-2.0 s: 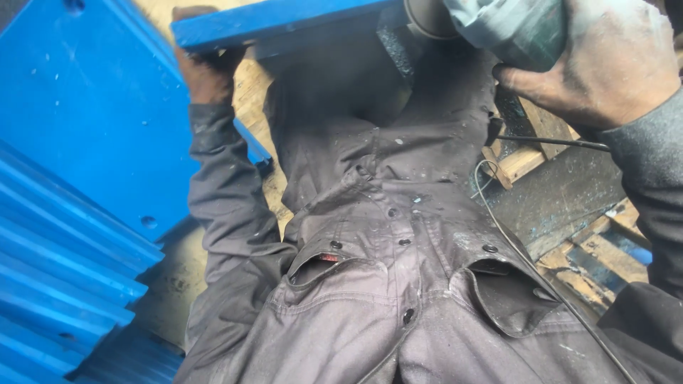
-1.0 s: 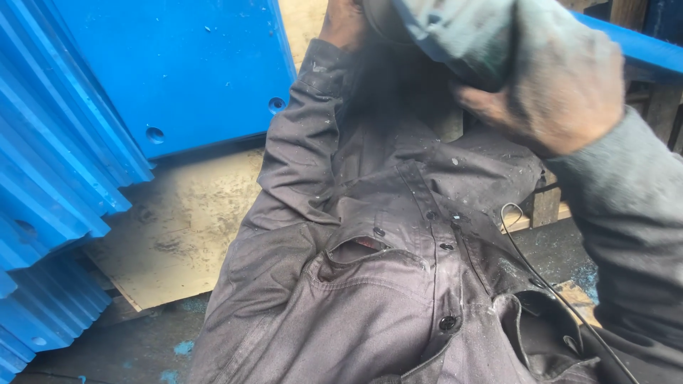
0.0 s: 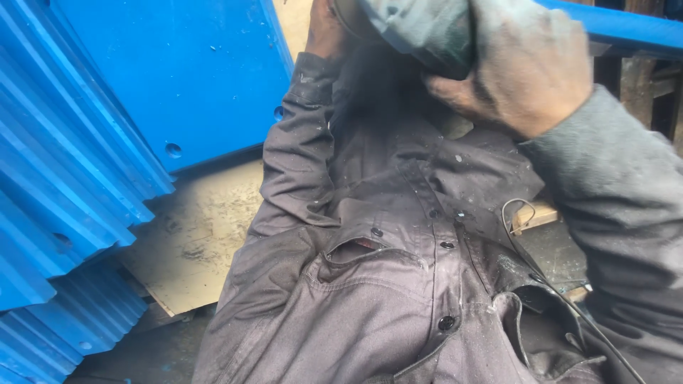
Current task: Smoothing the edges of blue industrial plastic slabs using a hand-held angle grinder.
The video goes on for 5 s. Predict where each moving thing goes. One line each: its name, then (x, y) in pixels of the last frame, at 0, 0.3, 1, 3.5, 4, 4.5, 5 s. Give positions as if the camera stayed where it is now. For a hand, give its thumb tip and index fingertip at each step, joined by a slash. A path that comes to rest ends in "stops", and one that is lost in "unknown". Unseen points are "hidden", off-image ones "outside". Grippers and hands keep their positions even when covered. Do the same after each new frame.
blue plastic slab: (608, 23) (491, 11) (403, 22) (363, 96) (467, 98) (511, 69) (665, 98)
angle grinder: (416, 30) (615, 62) (538, 55) hidden hidden hidden (643, 250)
left hand: (351, 0)/outside (377, 13)/outside outside (365, 102)/(346, 68) (353, 83)/(330, 68) (418, 62)/(401, 47) (655, 83)/outside
right hand: (442, 87)/outside (592, 120)/(644, 68) (531, 136)/(609, 52) unknown

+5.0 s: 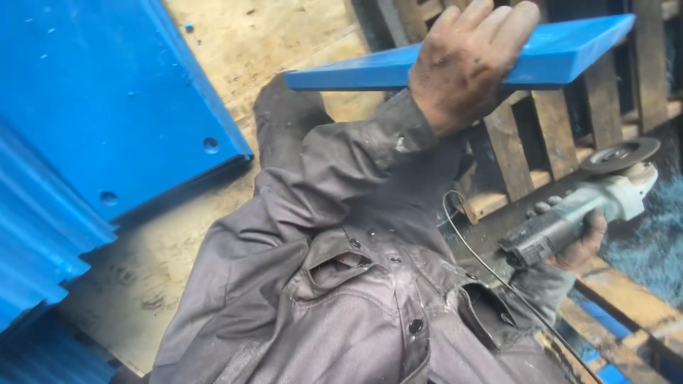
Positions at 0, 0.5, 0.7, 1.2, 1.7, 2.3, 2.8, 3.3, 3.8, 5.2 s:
blue plastic slab: (523, 55) (472, 65) (490, 83) (481, 99) (336, 26) (136, 73) stops
angle grinder: (582, 208) (576, 213) (565, 221) (559, 229) (558, 235) (552, 199) (538, 224) (574, 220) (573, 160) (503, 129)
left hand: (508, 43)/(532, 10) (587, 75)/(599, 56) (528, 139)/(523, 136) (452, 152)/(445, 153) (302, 34)/(268, 24) (162, 209)/(139, 253) (214, 103)/(168, 72) (174, 57)/(128, 41) (513, 217)/(543, 169) (290, 70)/(281, 54)
right hand: (596, 213)/(572, 193) (599, 230)/(570, 202) (581, 238)/(552, 212) (576, 242)/(550, 218) (586, 245)/(551, 218) (578, 198)/(549, 182) (577, 228)/(549, 209) (582, 236)/(560, 205) (595, 181)/(569, 142) (518, 135)/(496, 120)

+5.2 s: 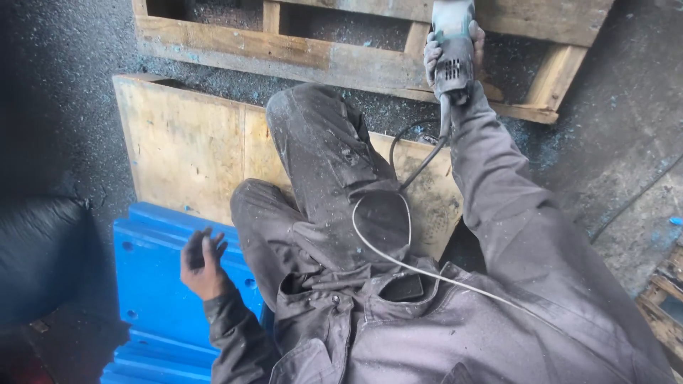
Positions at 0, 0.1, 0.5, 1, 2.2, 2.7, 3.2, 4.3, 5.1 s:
angle grinder: (452, 37) (447, 32) (449, 45) (450, 58) (441, 36) stops
left hand: (208, 239)/(200, 231) (210, 252)/(203, 245) (235, 235)/(230, 228) (228, 237)/(225, 230) (202, 209)/(198, 192) (210, 327)/(208, 308) outside outside unknown
right hand: (480, 21)/(436, 36) (473, 17)/(429, 33) (442, 77)/(452, 70) (435, 108)/(471, 88) (359, 172)/(346, 142) (489, 148)/(491, 107) outside unknown

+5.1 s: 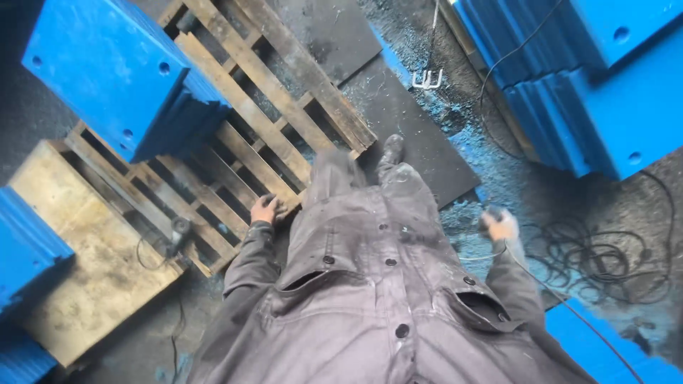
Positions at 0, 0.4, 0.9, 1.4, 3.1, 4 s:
left hand: (274, 197)/(274, 194) (295, 147)/(293, 146) outside outside outside outside
right hand: (482, 214)/(485, 208) (521, 93)/(523, 87) outside outside unknown

